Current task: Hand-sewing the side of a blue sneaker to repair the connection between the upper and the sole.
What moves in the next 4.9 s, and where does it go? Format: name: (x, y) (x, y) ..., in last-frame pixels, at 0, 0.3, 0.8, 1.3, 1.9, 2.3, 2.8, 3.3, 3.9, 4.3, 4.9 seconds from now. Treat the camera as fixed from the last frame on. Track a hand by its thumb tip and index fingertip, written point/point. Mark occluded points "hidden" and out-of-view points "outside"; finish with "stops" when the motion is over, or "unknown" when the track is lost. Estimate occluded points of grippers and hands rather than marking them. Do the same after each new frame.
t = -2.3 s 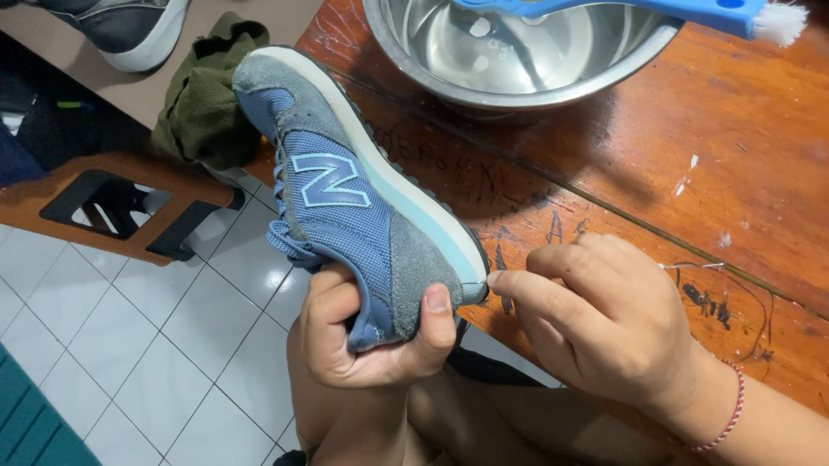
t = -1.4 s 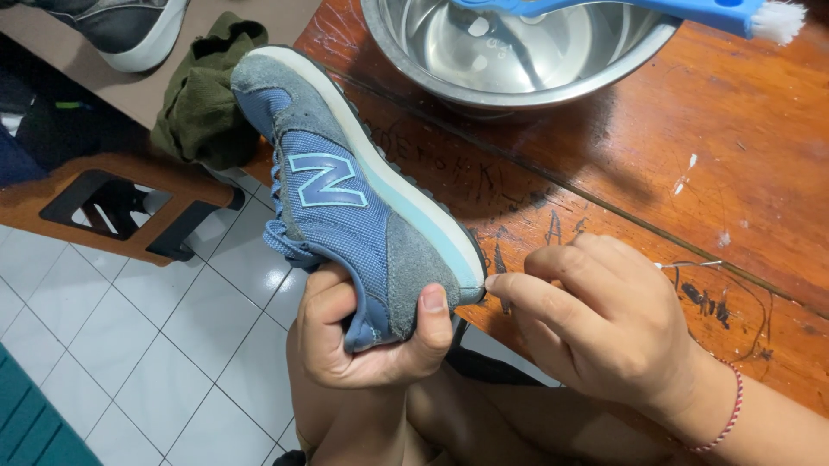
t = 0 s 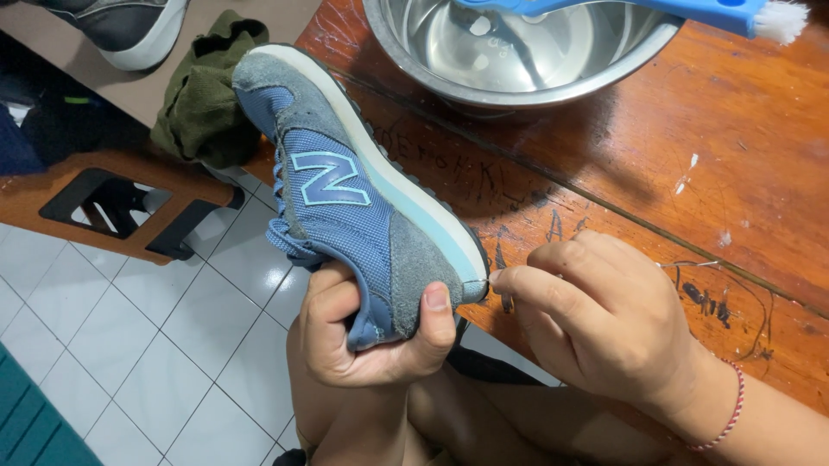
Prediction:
blue New Balance sneaker: (352, 205) (351, 207) (352, 206) (364, 206) (354, 208) (366, 209) (372, 221) (359, 251) (354, 266) (379, 267) (389, 238)
double-ended metal hook tool: (576, 273) (573, 272) (573, 273) (597, 257) (598, 236) (589, 240) (603, 291) (586, 288) (579, 295) (580, 325) (574, 305)
left hand: (436, 289)/(371, 305) (436, 288)/(375, 303) (436, 289)/(375, 303) (452, 291)/(398, 309) (511, 302)/(440, 303) (465, 280)/(405, 315) (394, 320)/(355, 359) (360, 362)/(320, 388) (404, 346)/(331, 383) (396, 363)/(350, 400) (411, 359)/(358, 392)
right hand: (530, 284)/(500, 276) (521, 288)/(497, 277) (524, 286)/(500, 276) (573, 259)/(554, 253) (576, 239)/(554, 227) (562, 240)/(543, 238) (519, 327)/(519, 303) (518, 316)/(519, 304) (506, 311)/(510, 305) (493, 354)/(493, 344) (494, 355)/(497, 353)

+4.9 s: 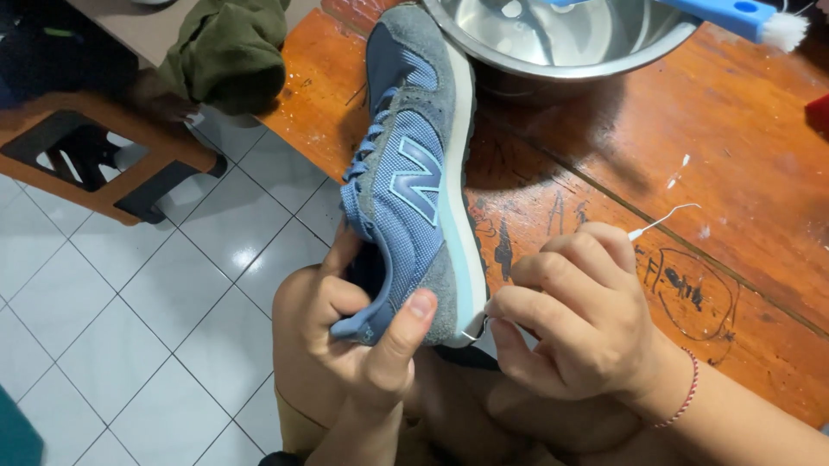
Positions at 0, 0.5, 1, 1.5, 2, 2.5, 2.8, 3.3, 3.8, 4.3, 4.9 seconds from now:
blue New Balance sneaker: (412, 188) (380, 174) (453, 178) (442, 156) (433, 174) (435, 180) (418, 184) (401, 204) (379, 200) stops
double-ended metal hook tool: (576, 265) (594, 242) (622, 221) (611, 253) (622, 243) (623, 206) (627, 207) (613, 237) (588, 271) (605, 266) (608, 265)
left hand: (421, 303)/(365, 332) (478, 244)/(417, 266) (511, 206)/(459, 208) (490, 241)/(420, 262) (484, 251)/(423, 284) (509, 262)/(452, 289) (537, 290)/(444, 293) (483, 289)/(404, 313) (462, 295)/(383, 311) stops
right hand: (497, 309)/(499, 308) (533, 249)/(530, 257) (583, 236)/(569, 227) (549, 281)/(546, 260) (543, 275)/(547, 273) (563, 254)/(560, 252) (589, 236)/(581, 240) (528, 289)/(548, 254) (500, 313)/(520, 292) (500, 303)/(513, 286) (502, 301)/(515, 284)

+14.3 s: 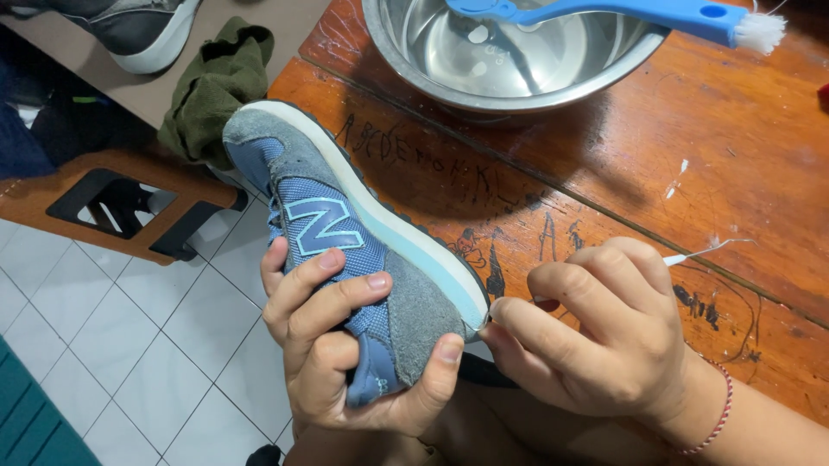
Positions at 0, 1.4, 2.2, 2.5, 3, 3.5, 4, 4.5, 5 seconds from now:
blue New Balance sneaker: (356, 250) (353, 250) (352, 249) (352, 248) (359, 248) (334, 262) (429, 413) (391, 359) (385, 324)
double-ended metal hook tool: (596, 285) (598, 289) (600, 290) (603, 292) (606, 279) (634, 254) (685, 235) (563, 322) (525, 320)
left hand: (451, 340)/(366, 362) (447, 342)/(364, 366) (446, 340)/(363, 364) (446, 342)/(360, 364) (460, 328)/(377, 359) (468, 322)/(385, 373) (484, 384)/(396, 370) (431, 301)/(369, 326) (406, 290)/(358, 316)
right hand: (495, 328)/(503, 314) (490, 330)/(506, 322) (493, 331)/(507, 322) (494, 334)/(504, 321) (507, 328)/(535, 294) (547, 263)/(560, 253) (606, 227)/(609, 233) (524, 306)/(518, 309) (485, 349)/(481, 330)

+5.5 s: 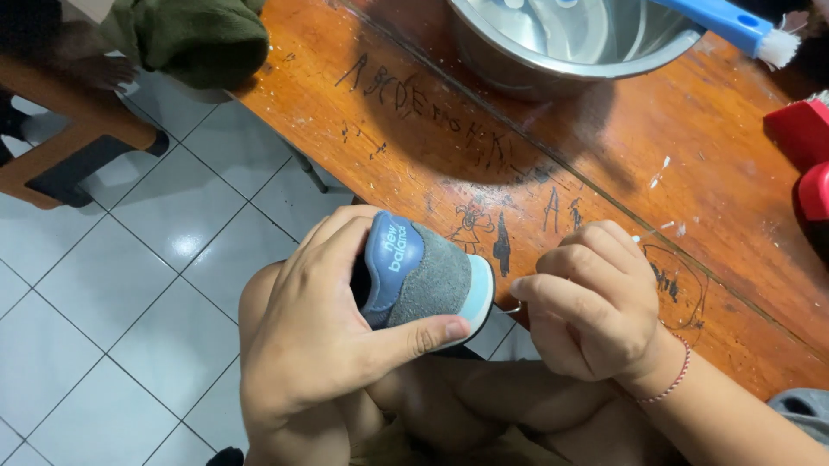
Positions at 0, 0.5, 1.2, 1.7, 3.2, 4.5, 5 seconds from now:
left hand: (466, 328)/(404, 259) (456, 300)/(394, 264) stops
right hand: (543, 288)/(522, 283) (512, 288)/(509, 274) (530, 278)/(502, 281) (526, 274)/(505, 277) (522, 277)/(496, 280) (522, 287)/(499, 284) (526, 303)/(504, 289)

